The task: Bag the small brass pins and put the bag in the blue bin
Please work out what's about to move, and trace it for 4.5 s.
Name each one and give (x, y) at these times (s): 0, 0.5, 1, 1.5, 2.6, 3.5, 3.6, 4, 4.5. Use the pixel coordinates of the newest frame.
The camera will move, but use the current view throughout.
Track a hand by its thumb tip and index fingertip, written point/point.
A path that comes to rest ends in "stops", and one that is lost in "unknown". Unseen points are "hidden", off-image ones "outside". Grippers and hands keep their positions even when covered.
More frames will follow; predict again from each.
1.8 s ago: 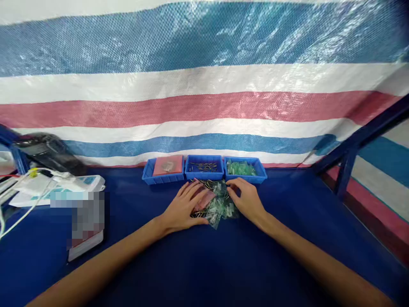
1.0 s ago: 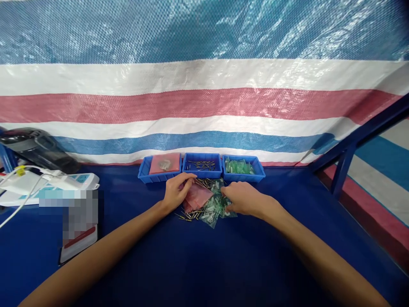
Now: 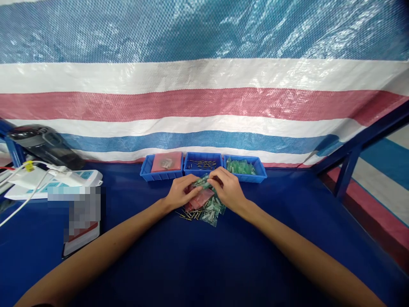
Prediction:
small clear green plastic bag: (204, 182) (204, 173) (204, 178) (203, 179) (205, 177) stops
left hand: (201, 188)/(202, 183) (200, 177)/(200, 173) (203, 181)/(201, 184) (205, 184)/(202, 183) (206, 185)/(204, 184) (205, 184)/(204, 183) (204, 184)/(205, 181) (204, 183)/(203, 186) (204, 182)/(201, 186)
right hand: (211, 178)/(210, 182) (212, 176)/(212, 169) (210, 181)/(210, 183) stops

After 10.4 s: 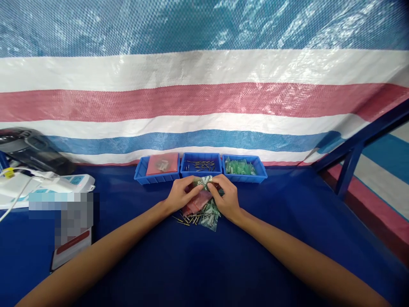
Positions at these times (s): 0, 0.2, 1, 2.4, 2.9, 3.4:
small clear green plastic bag: (204, 182) (204, 182) (232, 152) (245, 165) stops
left hand: (202, 186)/(202, 184) (201, 185)/(202, 183) (195, 181)/(196, 169) (194, 180)/(197, 174) stops
right hand: (210, 184)/(209, 186) (207, 186)/(205, 180) (240, 151)/(238, 158) (220, 194)/(217, 191) (235, 195)/(227, 192) (229, 196)/(227, 198)

